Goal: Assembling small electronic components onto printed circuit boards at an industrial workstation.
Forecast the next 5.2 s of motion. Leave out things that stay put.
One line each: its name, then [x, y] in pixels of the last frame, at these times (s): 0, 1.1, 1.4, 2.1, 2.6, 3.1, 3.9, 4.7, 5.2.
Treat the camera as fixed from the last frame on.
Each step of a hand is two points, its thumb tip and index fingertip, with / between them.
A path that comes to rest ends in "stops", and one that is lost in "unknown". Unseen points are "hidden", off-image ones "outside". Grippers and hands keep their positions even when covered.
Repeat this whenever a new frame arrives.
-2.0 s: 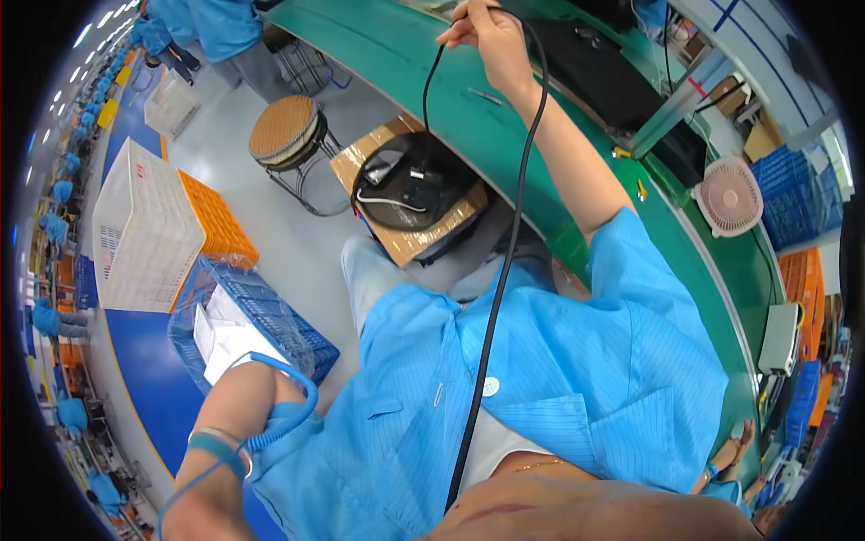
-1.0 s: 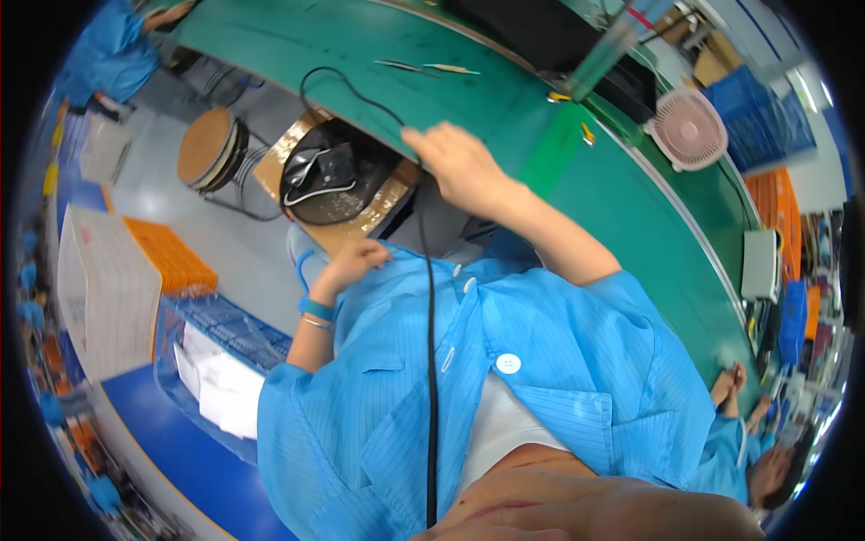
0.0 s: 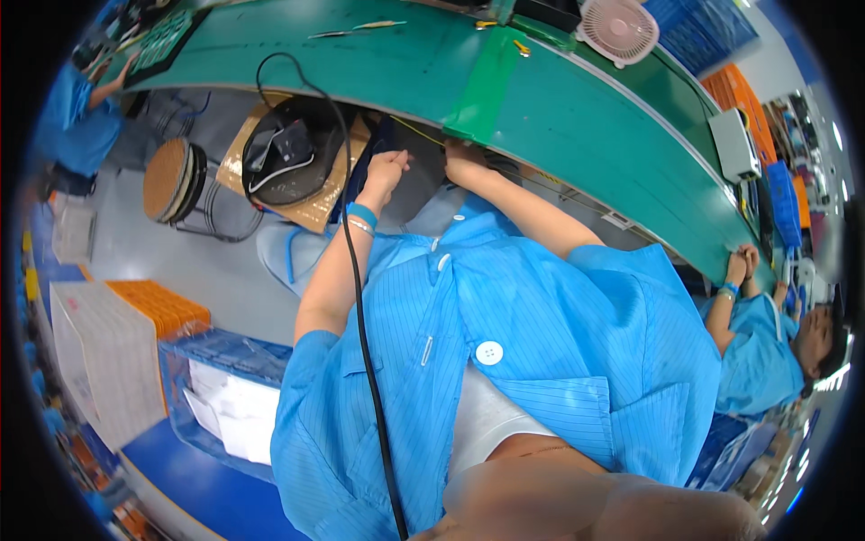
black foam tray mat: [168, 47] [168, 47] [168, 47] [168, 47] [168, 47] [163, 47] [179, 47] [283, 76] [305, 88]
green housing with circuit board: hidden hidden hidden hidden [152, 7] [138, 45] [146, 45] [226, 37] [267, 6]
green housing with circuit board: hidden hidden hidden hidden [162, 5] [148, 42] [159, 41] [248, 42] [280, 31]
green housing with circuit board: hidden hidden hidden hidden [171, 4] [159, 39] [172, 37] [269, 48] [291, 61]
green housing with circuit board: hidden hidden hidden hidden [183, 2] [172, 35] [187, 34] [299, 55] [314, 98]
left hand: [406, 152]/[412, 161] [462, 172]/[468, 181] [464, 175]/[469, 183] [447, 179]/[431, 167] [162, 90]/[163, 83] [172, 73]/[171, 74] [177, 70]/[164, 78] [274, 121]/[274, 108] [247, 115]/[227, 99]
right hand: [447, 166]/[449, 148] [476, 181]/[470, 168] [477, 180]/[471, 167] [485, 207]/[481, 168] [449, 22]/[444, 11] outside outside [328, 30]/[315, 36] [365, 55]/[356, 30]

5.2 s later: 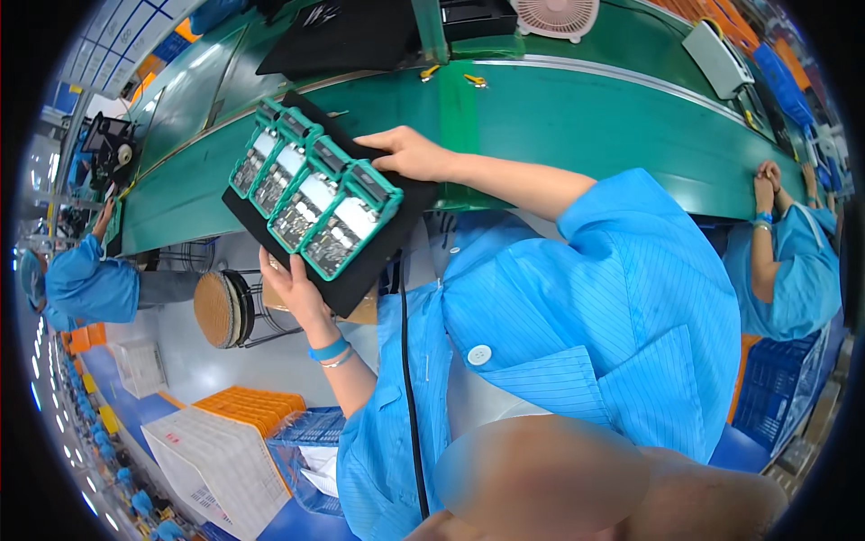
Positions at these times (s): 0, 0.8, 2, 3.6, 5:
black foam tray mat: [331, 206] [350, 190] stops
green housing with circuit board: [257, 151] [236, 148] [195, 181] stops
green housing with circuit board: [283, 169] [317, 146] [303, 156] stops
green housing with circuit board: [309, 195] [332, 184] [319, 195] stops
green housing with circuit board: [349, 222] [340, 233] [319, 242] stops
bunch of small black cable components: [322, 15] [322, 15] [234, 64] [290, 164] [293, 163]
left hand: [294, 255]/[265, 246] [244, 186]/[252, 183] [222, 69]/[218, 66] [241, 165]/[254, 160] [265, 160]/[273, 155]
right hand: [374, 165]/[353, 141] [423, 200]/[427, 172] [426, 183]/[429, 176] [245, 169]/[247, 161] [337, 91]/[338, 86]

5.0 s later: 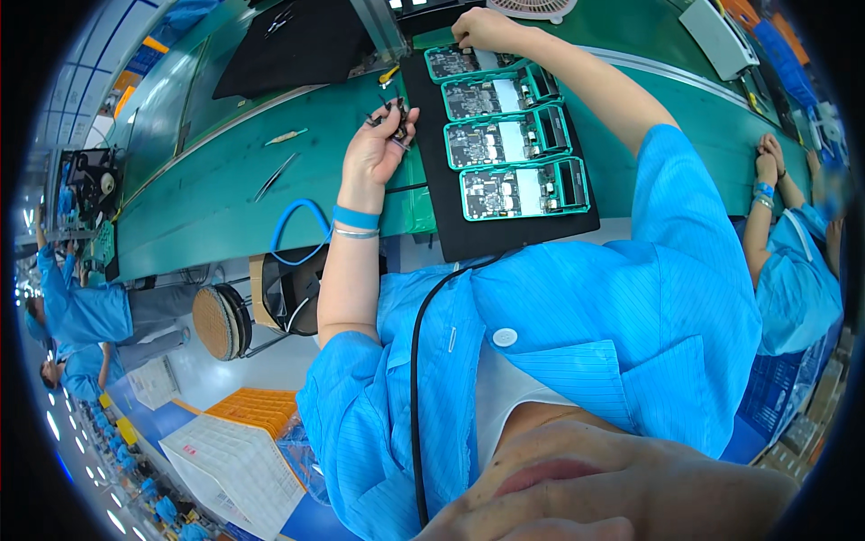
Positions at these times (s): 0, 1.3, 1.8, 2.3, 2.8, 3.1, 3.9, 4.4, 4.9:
bunch of small black cable components: [392, 122] [401, 122] [407, 123] [406, 124] [402, 126] [397, 132] [430, 136] hidden hidden
left hand: [394, 106]/[400, 103] [414, 120]/[415, 116] [420, 120]/[420, 115] [422, 124]/[420, 118] [429, 131]/[422, 115] [412, 134]/[416, 120] [422, 127]/[434, 114] [361, 65]/[356, 53] [467, 177]/[460, 161]
right hand: [463, 45]/[463, 39] [473, 73]/[476, 67] [471, 76]/[478, 67] [466, 78]/[469, 72] [469, 105]/[470, 97] [483, 115]/[486, 110] [453, 132]/[458, 119] [505, 159]/[504, 151] [513, 164]/[513, 158]

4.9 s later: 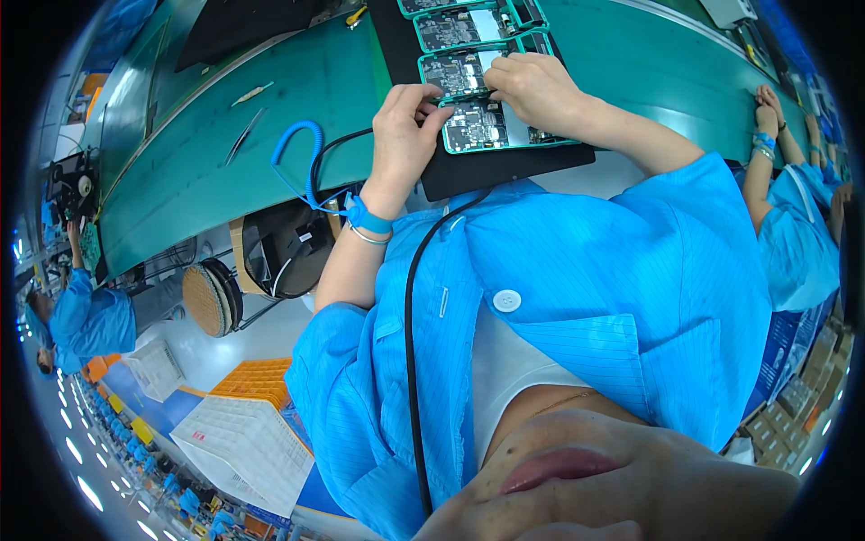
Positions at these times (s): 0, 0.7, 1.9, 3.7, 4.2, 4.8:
metal tweezers: [243, 137] [243, 137] [252, 120] hidden hidden hidden
left hand: [447, 109]/[438, 93] [454, 128]/[456, 109] [263, 135]/[263, 131] unknown
right hand: [497, 94]/[497, 88] [494, 102]/[497, 94] [258, 116]/[256, 108] unknown

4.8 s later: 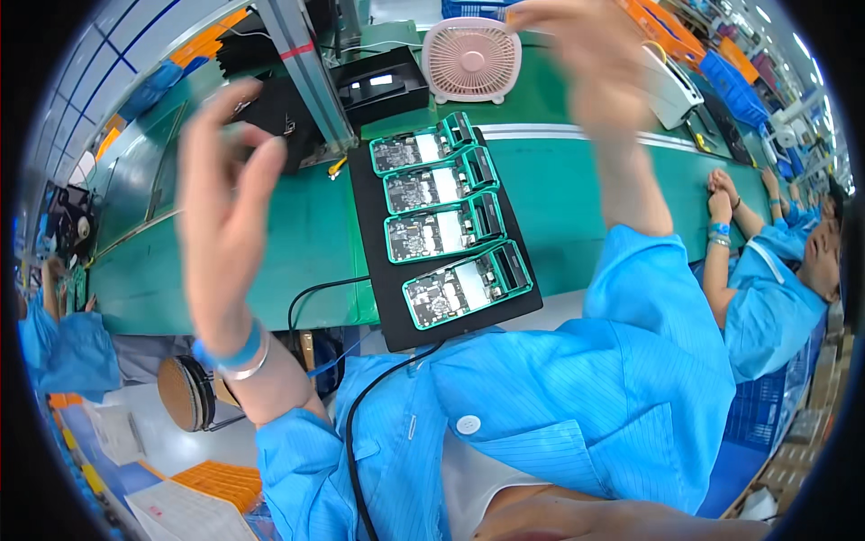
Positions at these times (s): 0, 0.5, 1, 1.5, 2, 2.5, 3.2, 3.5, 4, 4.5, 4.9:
metal tweezers: hidden [453, 119] [445, 121] [413, 121] [412, 130] [405, 136] stops
left hand: [273, 146]/[263, 93] [368, 149]/[373, 134] [368, 153]/[374, 137] [361, 159]/[373, 137] [373, 157]/[380, 144] [374, 157]/[379, 152] stops
right hand: [547, 68]/[531, 41] [441, 132]/[445, 117] [445, 123]/[450, 109] [425, 122]/[427, 116] [418, 130]/[426, 122] [411, 140]/[425, 128] stops

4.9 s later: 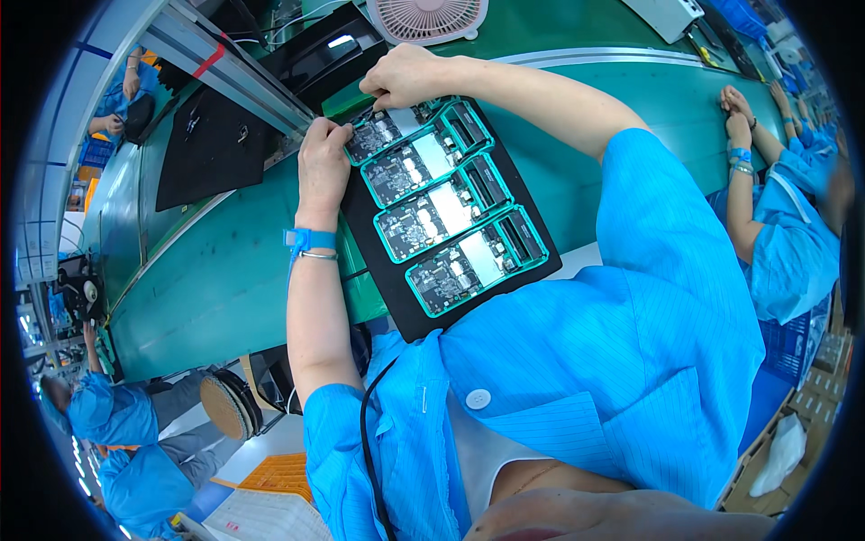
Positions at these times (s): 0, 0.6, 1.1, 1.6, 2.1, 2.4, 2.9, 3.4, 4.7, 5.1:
metal tweezers: [370, 105] [374, 107] [398, 139] [396, 143] [393, 143] [394, 143] [395, 140] [401, 144] [412, 190] [411, 193]
left hand: [345, 136]/[348, 130] [350, 144]/[353, 138] [368, 173]/[373, 164] [367, 176]/[374, 166] [367, 175]/[373, 166] [368, 175]/[374, 167] [369, 174]/[374, 168] [373, 185]/[375, 179] [381, 229]/[387, 217] [380, 230]/[388, 217]
right hand: [380, 109]/[388, 94] [383, 110]/[391, 93] [406, 138]/[417, 121] [406, 145]/[411, 126] [406, 143]/[406, 127] [404, 144]/[409, 129] [404, 144]/[410, 127] [409, 150]/[416, 132] [422, 189]/[427, 171] [423, 191]/[427, 175]

